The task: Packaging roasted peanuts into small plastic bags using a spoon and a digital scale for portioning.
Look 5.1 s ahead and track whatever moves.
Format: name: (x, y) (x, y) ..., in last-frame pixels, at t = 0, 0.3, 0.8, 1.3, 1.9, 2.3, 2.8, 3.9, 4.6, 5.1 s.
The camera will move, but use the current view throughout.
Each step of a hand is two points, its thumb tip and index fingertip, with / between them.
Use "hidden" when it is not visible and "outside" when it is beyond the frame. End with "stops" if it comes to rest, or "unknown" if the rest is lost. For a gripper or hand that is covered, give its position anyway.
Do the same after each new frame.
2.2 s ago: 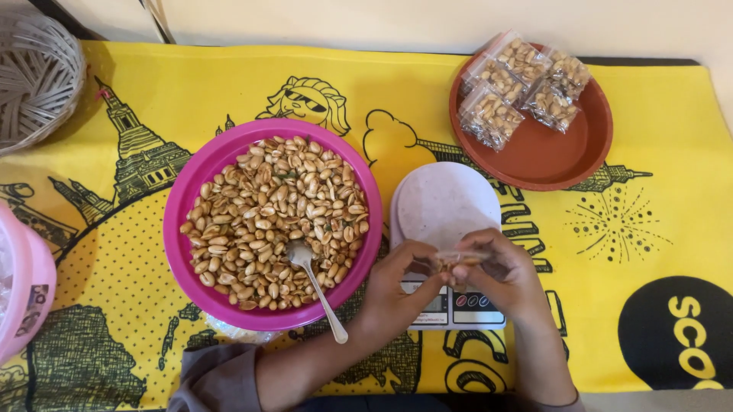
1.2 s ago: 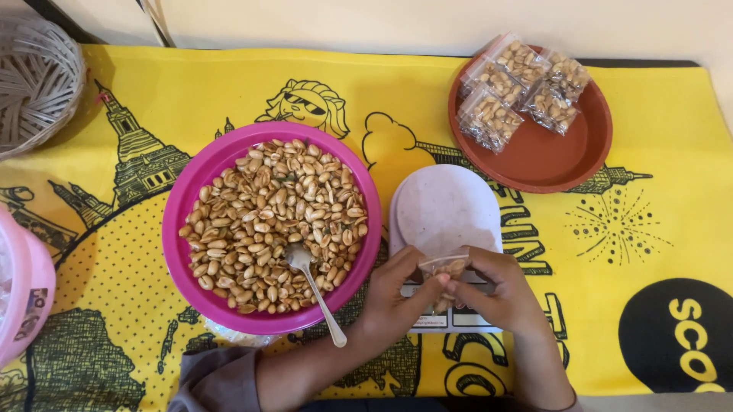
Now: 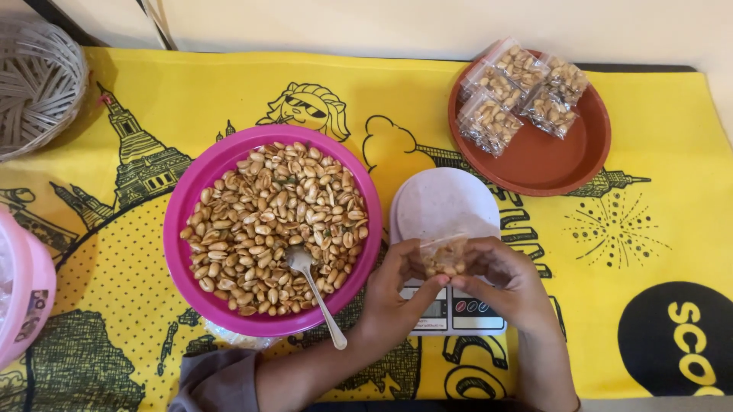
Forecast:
small zip bag filled with peanuts: (443, 255) (439, 260) (436, 255) (435, 259) (442, 252) (443, 251) (470, 243) (561, 103) (554, 106) (551, 113)
left hand: (445, 281)/(428, 245) (442, 286)/(429, 252) (441, 282)/(431, 252) (439, 278)/(433, 257) (442, 278)/(432, 253) (442, 281)/(430, 254) (445, 282)/(433, 248) (441, 275)/(446, 268) (441, 271)/(447, 265) (479, 336)/(469, 336)
right hand: (453, 284)/(456, 257) (453, 285)/(454, 258) (456, 280)/(461, 268) (456, 282)/(458, 265) (456, 278)/(467, 253) (455, 278)/(462, 244) (474, 260)/(483, 230) (574, 106)/(575, 91) (556, 115)/(564, 101) (527, 184)/(522, 171)

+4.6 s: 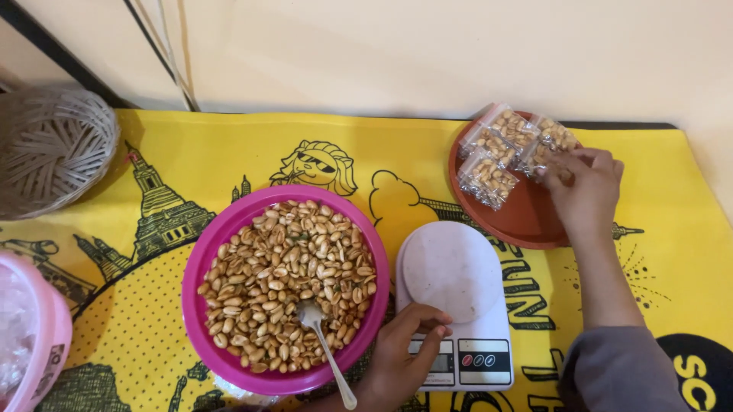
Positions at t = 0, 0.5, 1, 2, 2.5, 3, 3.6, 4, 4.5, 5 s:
small clear zip bag: hidden hidden hidden hidden hidden (263, 408) outside outside outside outside
left hand: (442, 327)/(447, 321) (480, 394)/(471, 393) outside (231, 372)/(227, 372) (240, 390)/(240, 384) (243, 411)/(242, 401) outside outside outside outside
right hand: (546, 171)/(551, 158) (521, 240)/(516, 226) (360, 402)/(334, 375) outside/(380, 403) outside/(372, 399) outside outside outside outside/(392, 405) outside

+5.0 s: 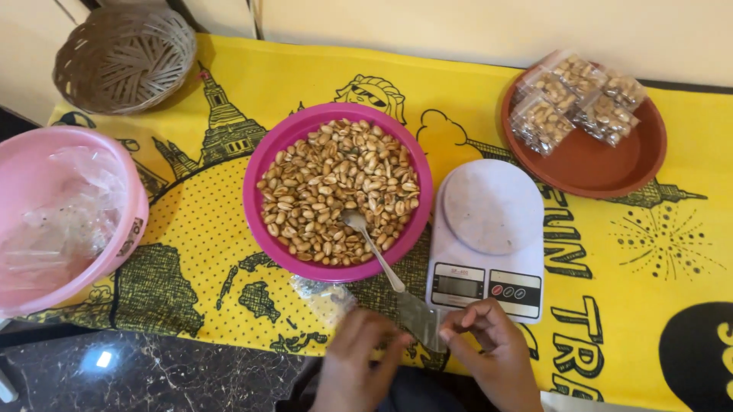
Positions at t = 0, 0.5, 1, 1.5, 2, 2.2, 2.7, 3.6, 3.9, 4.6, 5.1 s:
small clear zip bag: (419, 320) (435, 326) (434, 325) (423, 325) (427, 345) (417, 352) (378, 336) (333, 330) (320, 313) (315, 310) (296, 304)
metal spoon: (373, 246) (373, 246) (373, 246) (373, 246) (373, 246) (373, 246) (373, 246) (385, 231) (408, 193) (358, 178) (357, 196)
left hand: (407, 338)/(395, 334) (424, 336)/(421, 332) (423, 340)/(421, 342) (416, 342)/(408, 350) (438, 367)/(428, 323) (415, 357)/(417, 336) (400, 366)/(380, 306) (355, 343)/(353, 310) (338, 323)/(338, 288) (332, 325)/(323, 285) (318, 310)/(305, 276)
right hand: (444, 334)/(465, 330) (425, 343)/(445, 339) (429, 347)/(445, 323) (436, 331)/(442, 322) (436, 350)/(429, 349) (438, 349)/(421, 352) (394, 332)/(383, 328) (401, 260)/(386, 229) (436, 213)/(422, 194) (381, 176)/(371, 168) (377, 189)/(368, 181)

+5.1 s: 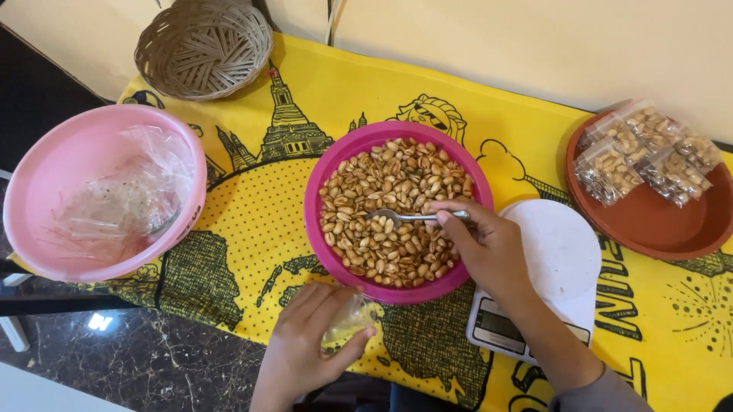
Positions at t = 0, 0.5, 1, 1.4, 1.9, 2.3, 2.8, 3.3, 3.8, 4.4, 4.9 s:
small clear zip bag: (348, 319) (345, 268) (375, 251) (392, 259) (376, 253) (339, 254) (355, 253) (385, 260) (397, 271) (391, 273) (409, 281)
metal spoon: (416, 217) (441, 216) (469, 228) (438, 248) (444, 244) (438, 236) (445, 229) (452, 244) (443, 277) (453, 286) (460, 290)
left hand: (370, 329)/(360, 291) (368, 274)/(343, 233) (394, 265)/(372, 225) (413, 272)/(392, 227) (394, 263)/(373, 227) (361, 252)/(330, 221) (377, 262)/(348, 218) (403, 275)/(379, 226) (418, 305)/(381, 236) (377, 282)/(359, 247) (390, 296)/(373, 256)
right hand: (443, 216)/(432, 206) (476, 209)/(464, 208) (520, 210)/(501, 221) (472, 246)/(456, 245) (495, 258)/(478, 249) (458, 239)/(450, 235) (484, 215)/(465, 220) (498, 240)/(478, 242) (457, 282)/(440, 271) (500, 313)/(483, 292) (509, 307)/(488, 290)

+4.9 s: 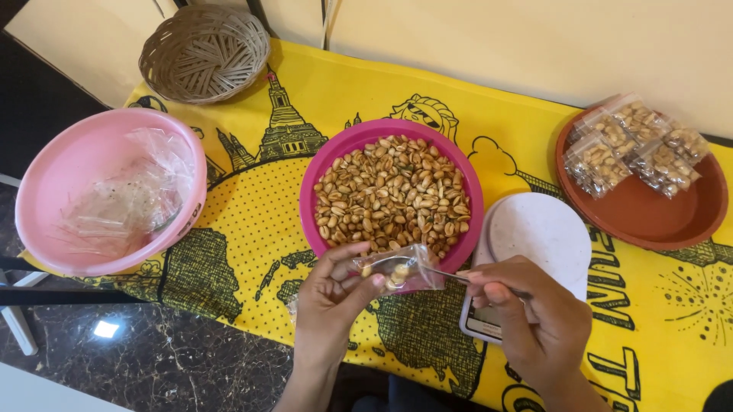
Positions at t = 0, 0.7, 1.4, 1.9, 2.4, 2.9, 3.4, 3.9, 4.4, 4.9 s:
small clear zip bag: (401, 270) (407, 275) (412, 283) (414, 326) (395, 339) (401, 335) (400, 335) (398, 333) (406, 334) (395, 329)
metal spoon: (447, 275) (480, 268) (480, 281) (471, 305) (484, 272) (433, 241) (435, 239) (469, 254) (452, 298) (502, 291)
left hand: (383, 285)/(367, 247) (383, 287)/(380, 259) (385, 285)/(387, 264) (380, 310)/(392, 322) (388, 320)/(424, 329) (384, 309)/(412, 319) (389, 310)/(430, 309) (391, 299)/(430, 304) (398, 293)/(436, 301) (384, 299)/(418, 302)
right hand: (492, 287)/(472, 273) (536, 281)/(515, 270) (532, 290)/(509, 279) (519, 296)/(491, 299) (535, 257)/(510, 262) (457, 240)/(446, 240) (463, 230)/(448, 231) (513, 232)/(492, 246) (485, 286)/(468, 291) (560, 293)/(536, 289)

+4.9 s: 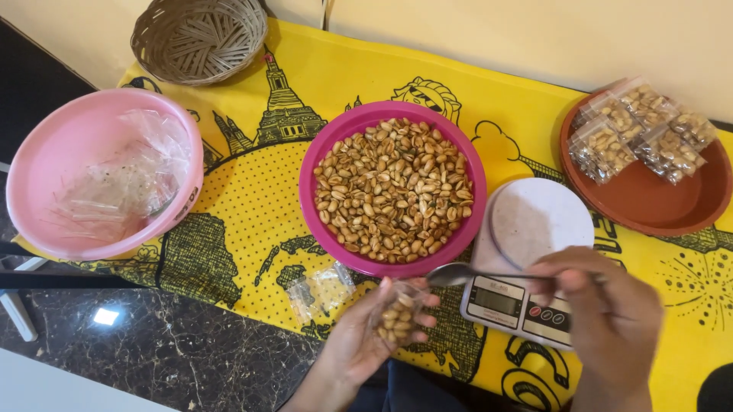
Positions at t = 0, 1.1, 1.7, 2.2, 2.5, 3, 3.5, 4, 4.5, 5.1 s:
small clear zip bag: (397, 315) (375, 319) (404, 332) (414, 337) (413, 344) (413, 342) (397, 329) (392, 323) (386, 318) (395, 316)
metal spoon: (507, 276) (452, 283) (475, 296) (478, 323) (473, 333) (485, 322) (465, 243) (435, 241) (440, 241) (497, 256)
left hand: (387, 285)/(421, 287) (359, 289)/(389, 281) (393, 296)/(435, 299) (403, 301)/(446, 308) (408, 305)/(454, 312) (405, 307)/(450, 307) (386, 298)/(428, 292) (381, 293)/(422, 286) (378, 288)/(414, 278) (392, 287)/(426, 279)
right hand: (567, 277)/(542, 274) (484, 274)/(469, 275) (520, 291)/(500, 292) (522, 337)/(501, 326) (503, 340)/(485, 329) (532, 327)/(509, 317) (492, 266)/(483, 251) (460, 249)/(449, 241) (471, 239)/(455, 240) (561, 250)/(535, 256)

